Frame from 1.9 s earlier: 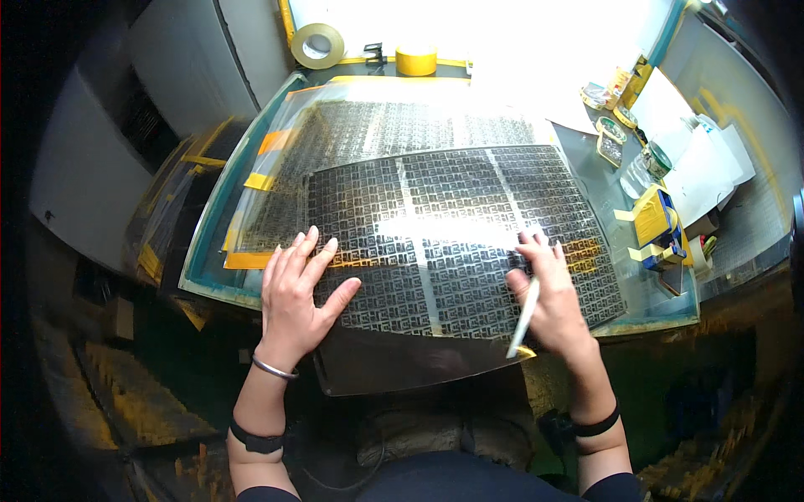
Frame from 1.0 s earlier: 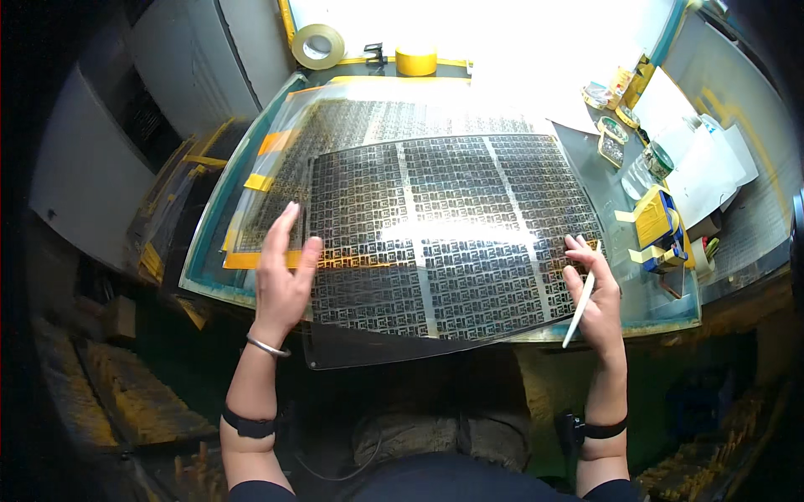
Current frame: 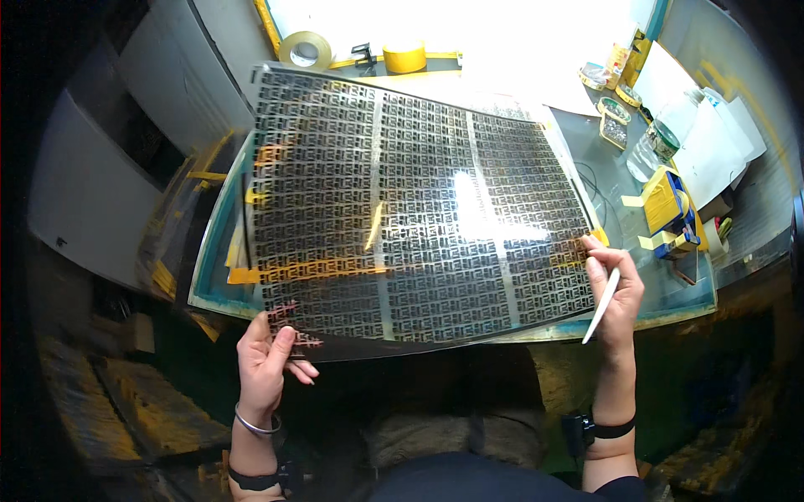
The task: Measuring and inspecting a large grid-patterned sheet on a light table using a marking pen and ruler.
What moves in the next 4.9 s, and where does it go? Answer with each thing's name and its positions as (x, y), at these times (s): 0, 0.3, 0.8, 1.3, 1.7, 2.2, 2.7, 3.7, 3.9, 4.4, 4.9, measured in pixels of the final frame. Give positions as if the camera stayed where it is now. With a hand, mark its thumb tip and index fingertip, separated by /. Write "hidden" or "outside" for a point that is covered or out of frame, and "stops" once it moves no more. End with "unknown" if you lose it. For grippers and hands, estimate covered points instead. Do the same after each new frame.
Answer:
dark grid-patterned film sheet: (421, 220) (389, 213) (414, 234) (425, 254) (426, 249) (422, 248) (413, 231) (406, 231) (406, 230) (401, 224) (398, 219)
white pen-shaped tool: (602, 302) (625, 300) (644, 300) (634, 300) (633, 305) (630, 304) (628, 305) (637, 297) stops
left hand: (290, 326)/(297, 317) (252, 328)/(258, 316) (245, 330)/(251, 316) (238, 332)/(244, 320) (234, 327)/(238, 318) (233, 328)/(236, 319) (227, 329)/(226, 310) (234, 327)/(242, 314) (237, 325)/(244, 315) (241, 329)/(247, 315) (247, 327)/(253, 313)
right hand: (591, 261)/(590, 251) (609, 257)/(608, 248) (623, 255)/(620, 248) (613, 254)/(612, 246) (614, 257)/(611, 248) (611, 257)/(609, 250) (610, 258)/(607, 251) (614, 256)/(612, 250) stops

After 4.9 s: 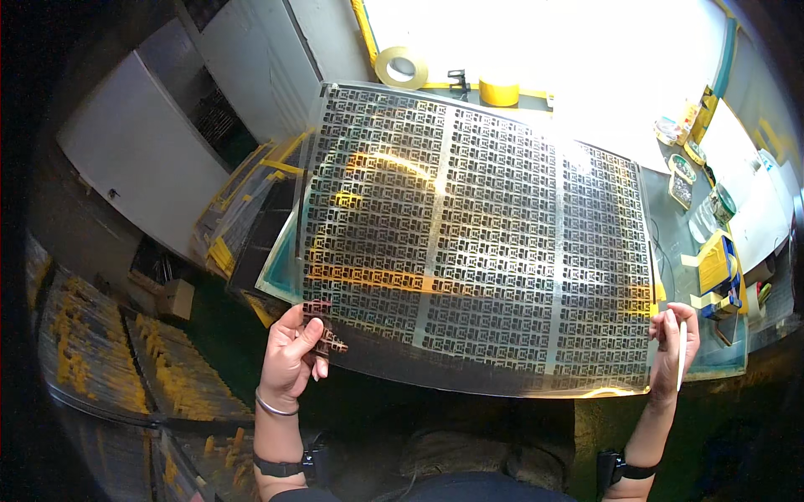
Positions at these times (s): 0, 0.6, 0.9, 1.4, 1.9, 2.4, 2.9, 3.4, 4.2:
dark grid-patterned film sheet: (484, 245) (409, 206) (259, 200) (267, 238) (280, 212) hidden hidden hidden hidden
clear grid-patterned film sheet: hidden (489, 208) (489, 208) (489, 208) (489, 208) (515, 207) (518, 209) (529, 203) (531, 216)
left hand: (318, 316)/(326, 305) (282, 295)/(283, 286) (231, 280)/(231, 279) (273, 304)/(273, 304) (257, 275)/(243, 264) (459, 301)/(450, 245) (434, 267)/(437, 252) (421, 268)/(450, 244) (454, 278)/(449, 261)
right hand: (670, 312)/(669, 306) (672, 311)/(669, 307) (670, 310)/(668, 304) (668, 305)/(665, 301) (667, 311)/(665, 304) (700, 318)/(684, 297) (698, 317)/(682, 297) (690, 311)/(675, 297) (679, 312)/(671, 298)

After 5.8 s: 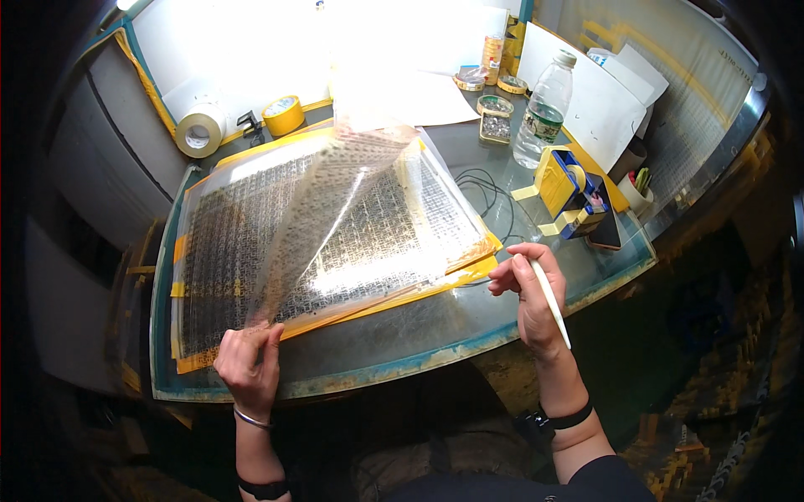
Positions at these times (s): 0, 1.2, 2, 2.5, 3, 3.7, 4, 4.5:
clear grid-patterned film sheet: (329, 220) (351, 246) (348, 252) stops
white pen-shaped tool: (550, 301) (530, 302) (534, 304) (535, 304) (543, 294) (510, 307) stops
left hand: (276, 328)/(269, 333) (290, 337)/(284, 355) (286, 333)/(281, 347) stops
right hand: (520, 257)/(509, 248) (488, 277)/(498, 258) (488, 278)/(498, 262) (489, 277)/(499, 261) (535, 264)/(493, 257) (456, 313)/(459, 308) stops

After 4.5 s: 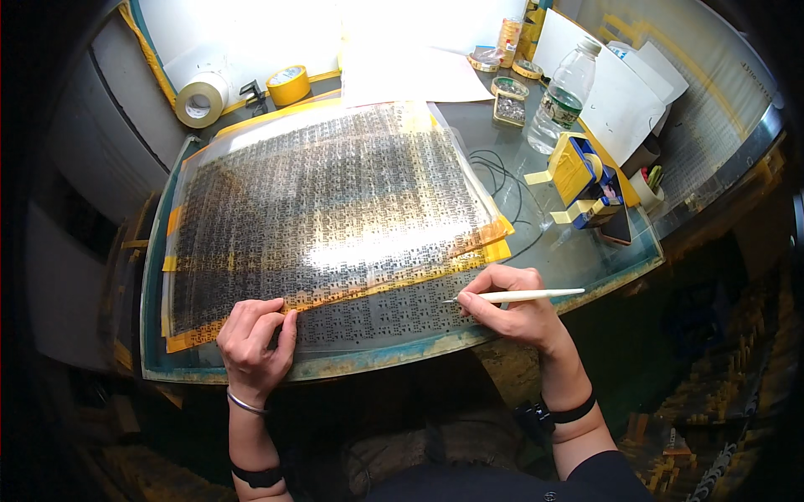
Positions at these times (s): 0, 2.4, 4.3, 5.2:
white pen-shaped tool: (521, 295) (523, 292) (523, 294) (537, 288)
left hand: (288, 314)/(282, 318) (329, 329)/(315, 300) unknown
right hand: (463, 298)/(469, 297) (464, 293)/(469, 295) (462, 295)/(468, 295) (477, 282)/(485, 287)

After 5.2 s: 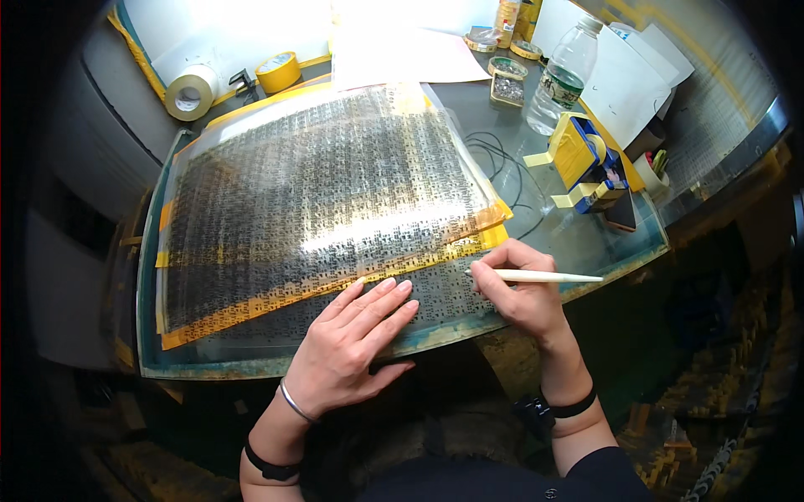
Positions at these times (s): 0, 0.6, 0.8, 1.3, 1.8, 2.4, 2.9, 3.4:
clear grid-patterned film sheet: (342, 218) (341, 220) (341, 220) (338, 222) (338, 224) (330, 229) (337, 223) (333, 230)
white pen-shaped tool: (536, 276) (530, 277) (548, 283) (523, 270) (542, 261) (534, 298) (546, 280) (515, 293)
right hand: (474, 270)/(481, 275) (465, 280)/(471, 283) (489, 248)/(476, 241) (497, 226)/(477, 212) (524, 230)/(489, 215) (478, 317)/(485, 318) (492, 272)/(492, 281) (460, 293)/(466, 289)

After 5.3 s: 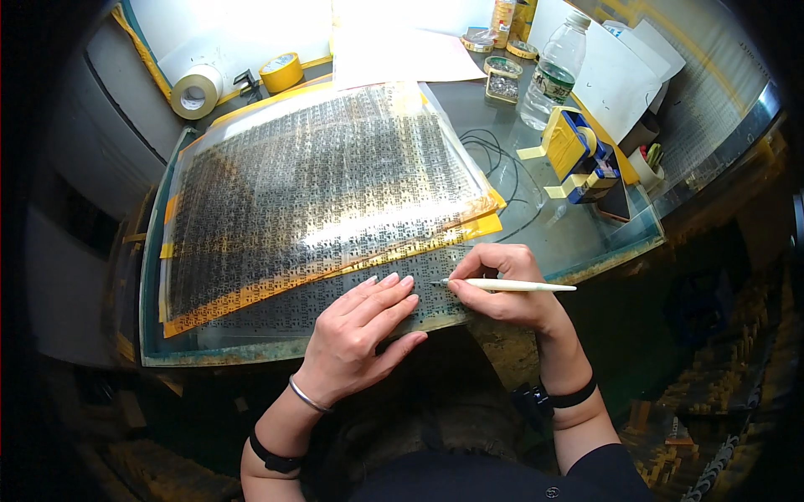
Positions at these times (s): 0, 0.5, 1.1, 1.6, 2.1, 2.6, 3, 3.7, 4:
white pen-shaped tool: (509, 285) (510, 284) (512, 283) (512, 280) (508, 280) (517, 274) stops

